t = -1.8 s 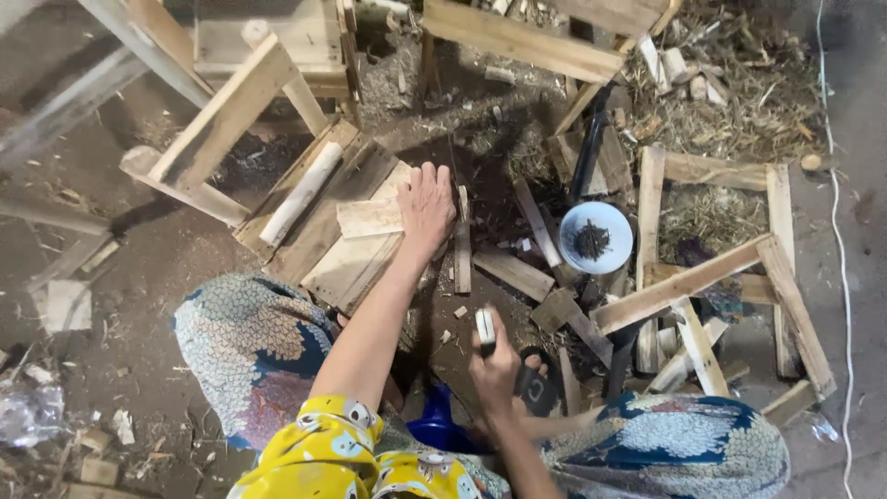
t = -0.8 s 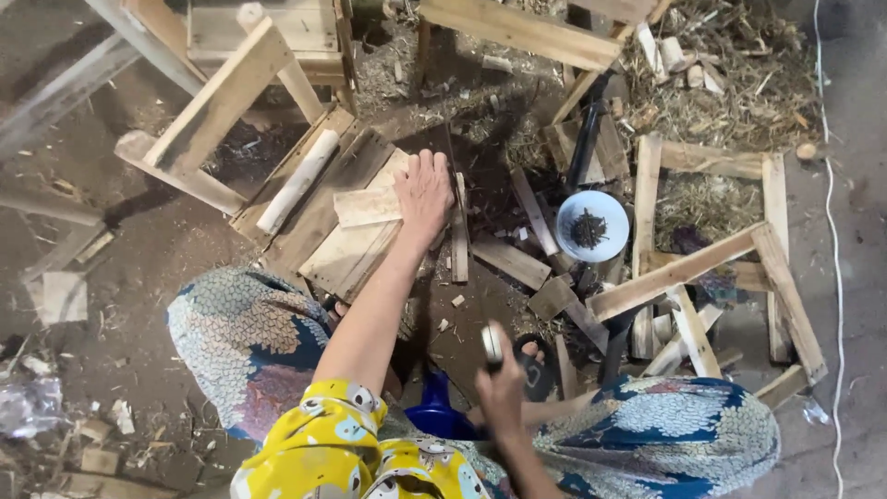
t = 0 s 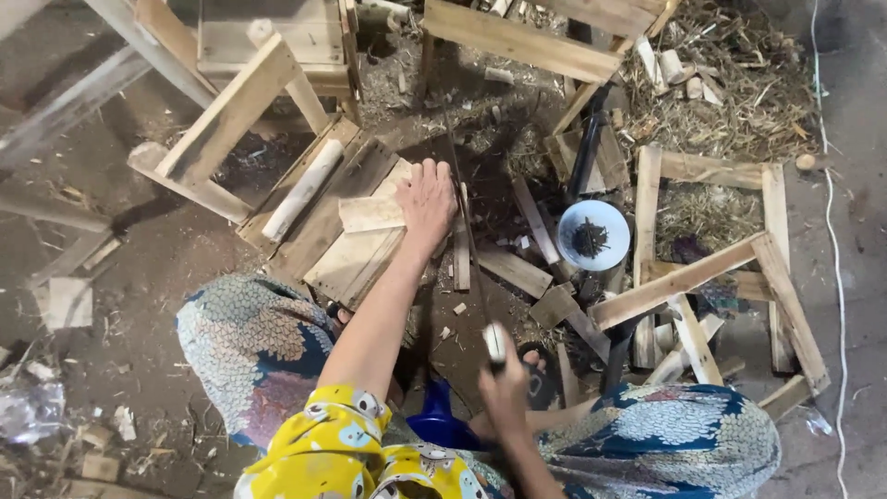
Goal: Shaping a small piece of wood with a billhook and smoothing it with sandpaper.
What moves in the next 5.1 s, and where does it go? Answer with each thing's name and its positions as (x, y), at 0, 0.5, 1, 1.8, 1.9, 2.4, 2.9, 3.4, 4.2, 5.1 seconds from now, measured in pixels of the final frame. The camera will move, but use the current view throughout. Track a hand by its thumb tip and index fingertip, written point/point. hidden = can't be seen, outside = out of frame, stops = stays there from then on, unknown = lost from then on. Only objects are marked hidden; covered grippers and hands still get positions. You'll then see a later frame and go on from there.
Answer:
hand saw with white and black handle: (475, 266) (467, 229) (471, 229) (469, 219) (474, 273) (479, 282) (473, 251) (480, 285) (491, 287) (494, 278)
short flat wooden slat: (398, 212) (398, 218) (403, 213) (401, 214) (397, 220) (397, 217) (398, 221) (399, 212) (418, 208) (418, 208)
pale round wooden stick: (302, 191) (302, 191) (302, 191) (302, 191) (302, 191) (302, 191) (302, 191) (302, 191) (302, 191) (325, 185)
left hand: (441, 180)/(441, 180) (445, 182)/(443, 179) (449, 182)/(445, 182) (446, 183)/(443, 182) (441, 185)/(439, 184) (438, 184)/(438, 184) (443, 185)/(441, 184) (441, 179)/(440, 177) (357, 162)/(338, 140) (358, 179)/(346, 147)
right hand: (479, 354)/(496, 322) (481, 328)/(492, 290) (480, 330)/(491, 298) (477, 321)/(488, 292) (487, 377)/(496, 334) (486, 373)/(498, 334) (484, 338)/(492, 306) (492, 396)/(495, 342) (500, 379)/(507, 339) (500, 368)/(514, 337)

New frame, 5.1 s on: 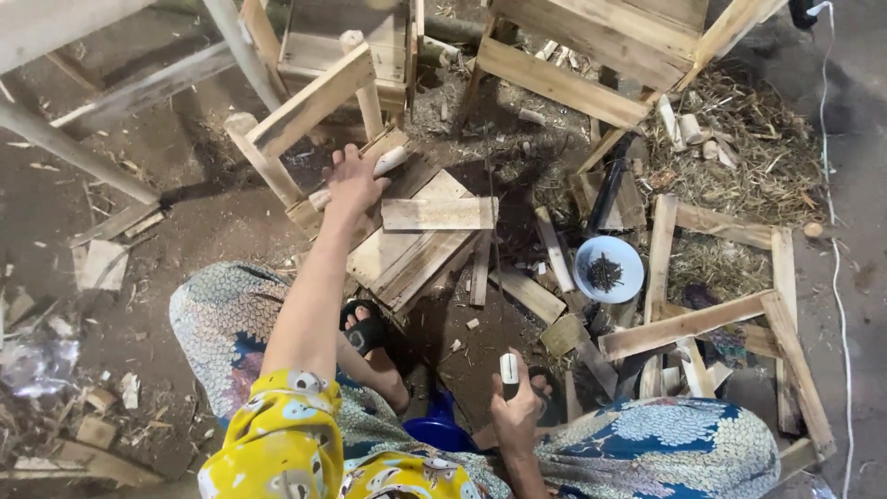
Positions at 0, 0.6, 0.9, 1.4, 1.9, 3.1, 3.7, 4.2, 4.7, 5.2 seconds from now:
hand saw with white and black handle: (500, 288) (487, 294) (485, 239) (483, 227) (484, 282) (482, 268) (482, 276) (481, 233) (486, 212) (526, 244)
short flat wooden slat: (439, 213) (420, 218) (420, 221) (422, 217) (421, 218) (420, 215) (418, 210) (419, 213) (424, 209) (433, 211)
left hand: (387, 181)/(381, 151) (466, 195)/(459, 188) (468, 198)/(463, 191) (469, 194)/(463, 195) (467, 195)/(463, 193) (466, 190)/(465, 189) stops
right hand: (496, 375)/(513, 348) (482, 374)/(501, 351) (481, 320)/(498, 301) (476, 314)/(493, 298) (473, 364)/(491, 336) (473, 353)/(490, 323) (476, 356)/(487, 327) (478, 325)/(491, 296) (476, 308)/(492, 293) (496, 330)/(497, 339)

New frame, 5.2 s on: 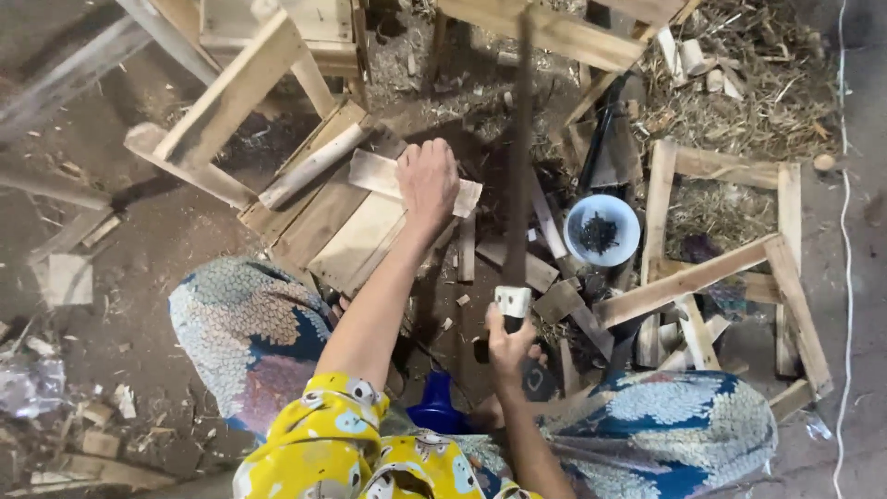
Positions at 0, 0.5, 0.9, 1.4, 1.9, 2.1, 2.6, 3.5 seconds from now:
hand saw with white and black handle: (518, 208) (512, 210) (521, 210) (525, 215) (518, 218) (519, 218) (518, 218) (493, 212)
short flat wooden slat: (414, 183) (409, 179) (397, 169) (417, 196) (418, 200) (417, 190) (421, 200) (413, 186)
left hand: (453, 153)/(446, 159) (464, 193)/(463, 184) (446, 197)/(431, 155) (440, 171)/(435, 153) (450, 218)/(451, 180) (452, 197)/(447, 189) (455, 185)/(474, 161) (461, 174)/(453, 167)
right hand: (494, 302)/(496, 310) (505, 292)/(513, 287) (507, 294)/(512, 295) (509, 297)/(510, 299) (504, 297)/(504, 302) (504, 297)/(505, 300) (503, 297)/(504, 300) (490, 303)/(492, 310)

